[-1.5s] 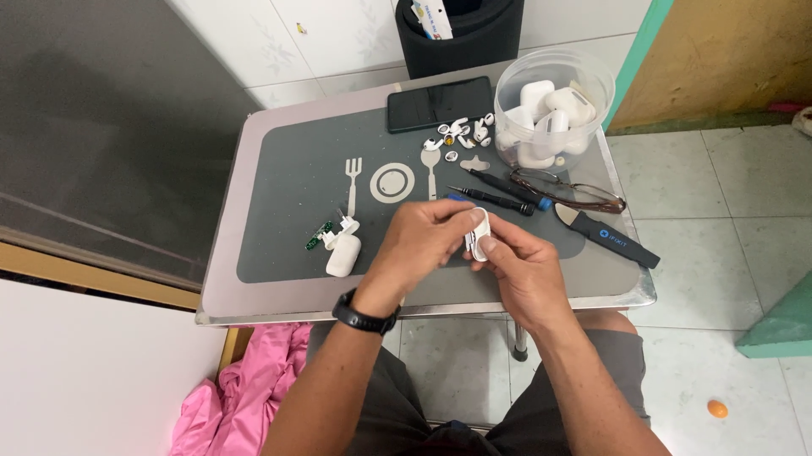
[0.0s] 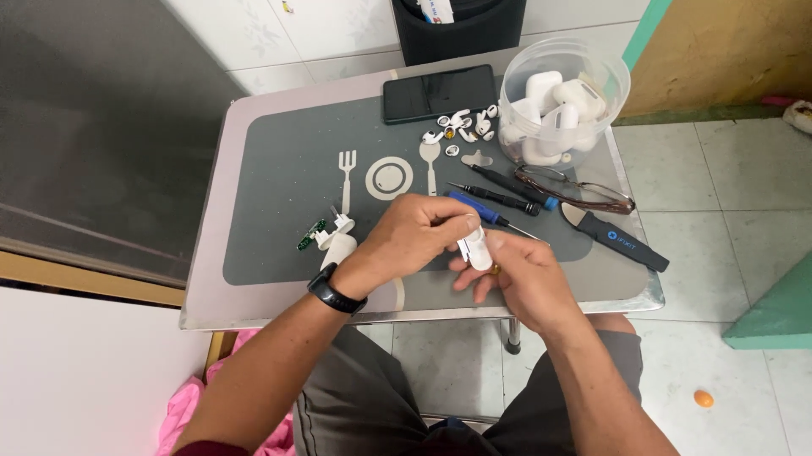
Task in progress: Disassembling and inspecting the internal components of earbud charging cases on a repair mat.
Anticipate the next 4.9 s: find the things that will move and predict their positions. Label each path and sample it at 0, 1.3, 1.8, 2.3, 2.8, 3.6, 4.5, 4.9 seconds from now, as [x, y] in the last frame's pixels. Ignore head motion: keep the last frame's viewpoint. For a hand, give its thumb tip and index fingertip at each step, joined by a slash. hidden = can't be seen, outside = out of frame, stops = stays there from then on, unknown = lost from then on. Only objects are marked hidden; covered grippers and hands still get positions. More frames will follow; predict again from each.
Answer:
white earbud case lid: [476, 248] [480, 232] [488, 241] [494, 245] [491, 247] [482, 245] stops
left hand: [471, 220]/[483, 219] [485, 252]/[471, 221] [476, 255]/[482, 249] [489, 262]/[480, 242] [485, 256]/[480, 235] [473, 261]/[473, 239] [461, 256]/[466, 235] [464, 255]/[471, 237]
right hand: [484, 239]/[457, 235] [492, 239]/[471, 226] [497, 241]/[482, 227] [502, 244]/[489, 232] [503, 244]/[490, 232] [487, 236]/[473, 236] [471, 254]/[468, 235] [479, 253]/[478, 232]

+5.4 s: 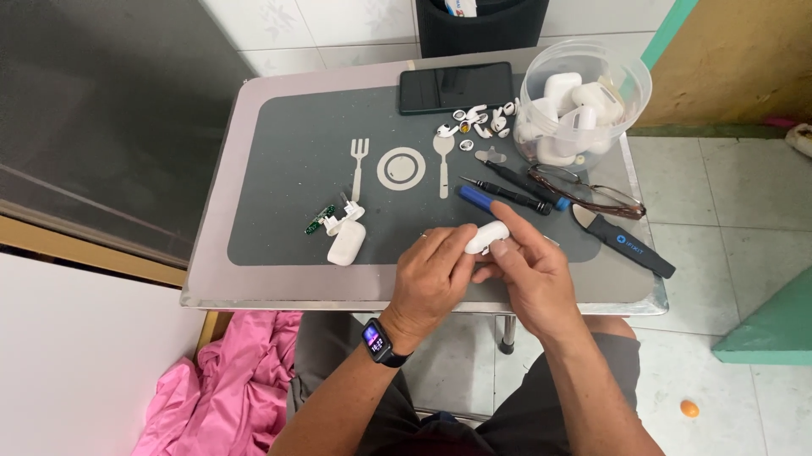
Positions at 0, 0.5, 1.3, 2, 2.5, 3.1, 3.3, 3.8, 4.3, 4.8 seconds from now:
white earbud case lid: [487, 237] [481, 240] [474, 239] [471, 244] [470, 251] [471, 253] [476, 252] [478, 254] [475, 250] [476, 248]
left hand: [470, 244]/[474, 227] [464, 243]/[474, 228] [455, 240]/[466, 226] [453, 234]/[464, 220] [462, 238]/[471, 228] [462, 240]/[471, 232] [459, 239]/[472, 225] [460, 245]/[469, 229] stops
right hand: [498, 246]/[498, 208] [490, 248]/[490, 222] [483, 251]/[486, 224] [486, 244]/[469, 238] [475, 251]/[467, 240] [476, 250]/[469, 239] [482, 250]/[473, 236] [469, 265]/[483, 232] [481, 267]/[491, 233] [481, 266]/[494, 230]

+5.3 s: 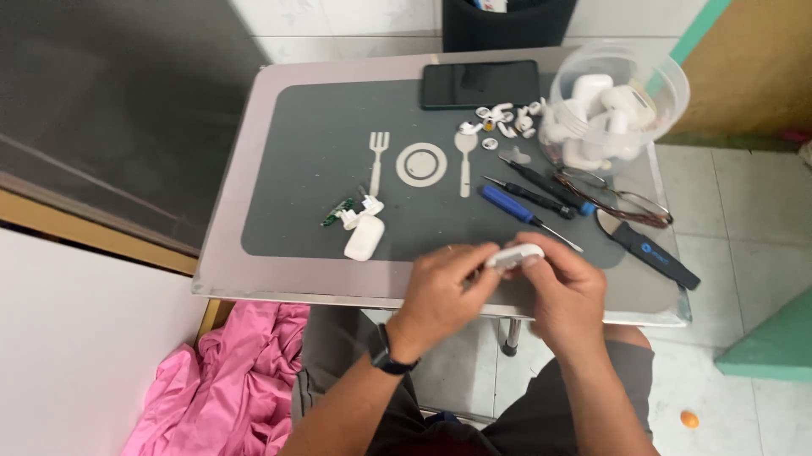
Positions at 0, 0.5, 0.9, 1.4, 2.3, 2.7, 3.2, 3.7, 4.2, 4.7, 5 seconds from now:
white earbud case lid: [514, 257] [514, 260] [524, 234] [531, 242] stops
white earbud case outer shell: [364, 238] [364, 238] [364, 236] [378, 248] [315, 244] [309, 238] [301, 232] stops
white inner case frame: [362, 212] [362, 212] [362, 212] [362, 212] [362, 212] [373, 210] [427, 243] [421, 245] [415, 248] [419, 251] [422, 252]
left hand: [496, 266]/[504, 252] [466, 265]/[481, 242] [361, 256]/[337, 247] [377, 272]/[378, 253] [310, 256]/[312, 247] [363, 225]/[363, 211] [414, 249]/[417, 251] [438, 246]/[443, 229] [402, 231]/[415, 218] [408, 234]/[419, 219] [407, 248]/[420, 229]
right hand: [528, 257]/[527, 235] [516, 271]/[517, 252] [519, 247]/[527, 232] [626, 320]/[604, 292] [431, 255]/[426, 240] [441, 259]/[436, 246] [434, 248]/[435, 221] [439, 258]/[438, 212] [424, 259]/[420, 237] [426, 260]/[424, 249] [428, 259]/[425, 250]

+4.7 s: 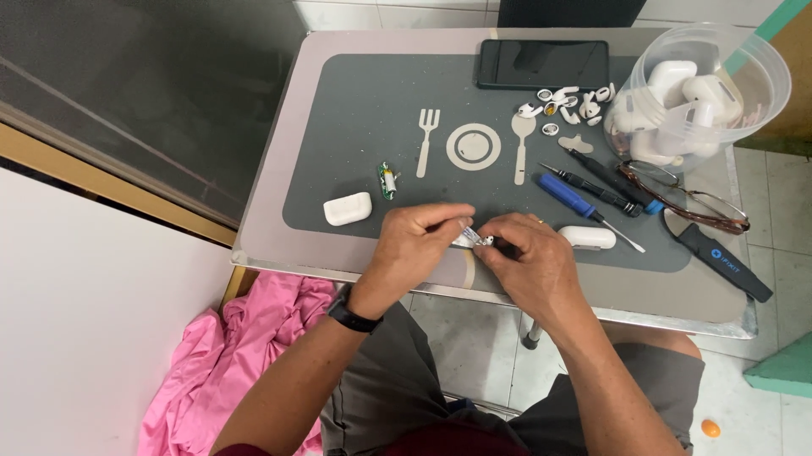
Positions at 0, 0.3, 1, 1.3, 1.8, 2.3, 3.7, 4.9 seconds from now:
left hand: [462, 220]/[476, 204] [460, 233]/[475, 216] [456, 232]/[459, 239] [456, 229]/[469, 224] [468, 249]/[479, 235] [459, 252]/[464, 248] [464, 260]/[472, 242] [460, 251]/[467, 246]
right hand: [477, 247]/[477, 236] [479, 247]/[479, 238] [477, 255]/[475, 236] [479, 251]/[479, 230] [480, 250]/[480, 231] [483, 252]/[482, 230] [490, 253]/[495, 240] [492, 242]/[487, 234]

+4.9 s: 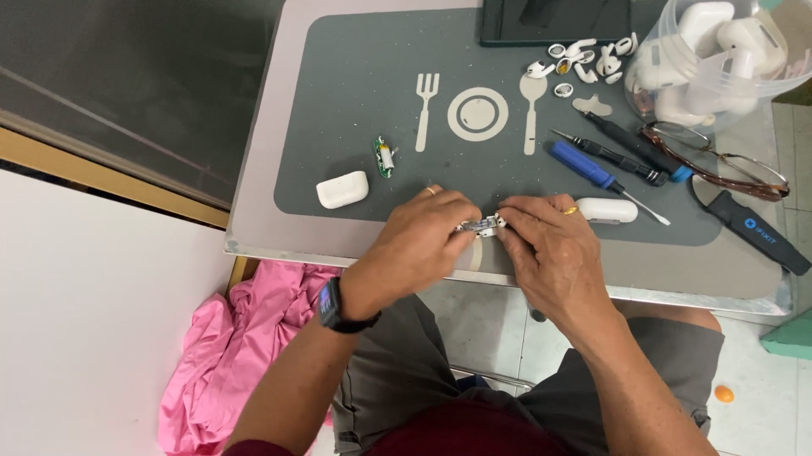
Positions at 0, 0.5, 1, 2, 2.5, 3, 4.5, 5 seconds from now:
left hand: [466, 232]/[474, 227] [479, 225]/[485, 225] [468, 224]/[458, 231] [472, 230]/[470, 232] [466, 234]/[473, 229] [460, 238]/[457, 217] [458, 239]/[463, 223] [370, 164]/[391, 160]
right hand: [500, 221]/[494, 213] [499, 224]/[494, 215] [491, 228]/[488, 218] [494, 230]/[493, 218] [495, 230]/[492, 217] [487, 230]/[490, 219] [489, 240]/[490, 225] [498, 238]/[501, 217]

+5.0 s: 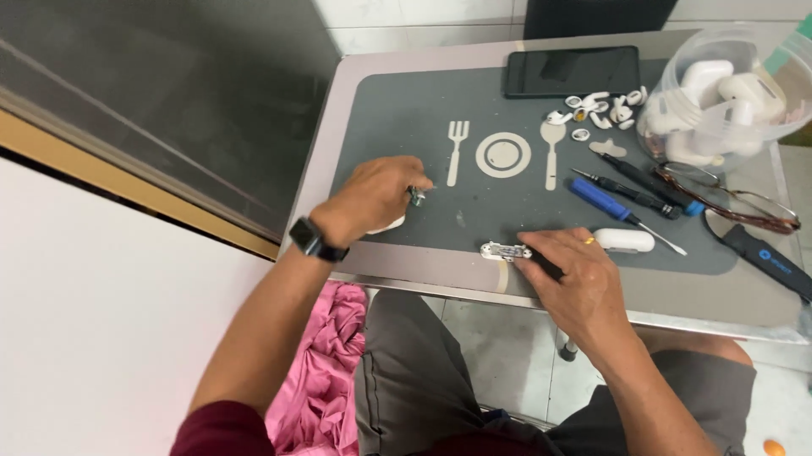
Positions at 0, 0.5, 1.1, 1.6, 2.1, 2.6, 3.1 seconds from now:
white inner case frame: [505, 252] [506, 249] [506, 249] [507, 249] [526, 248] [517, 249] [510, 249]
green circuit board with battery: [416, 195] [461, 196] [485, 229] [492, 229] [512, 253] [526, 251] [509, 237]
left hand: [405, 193]/[423, 191] [454, 217]/[469, 180] [475, 252]/[493, 224] [474, 242]/[489, 228] [502, 244]/[519, 237] [517, 243]/[519, 237] [491, 243]/[501, 232]
right hand: [519, 259]/[522, 239] [519, 254]/[524, 234] [524, 254]/[523, 236] [522, 253]/[525, 235] [529, 262]/[537, 232] [537, 263]/[541, 242] [520, 258]/[531, 234]

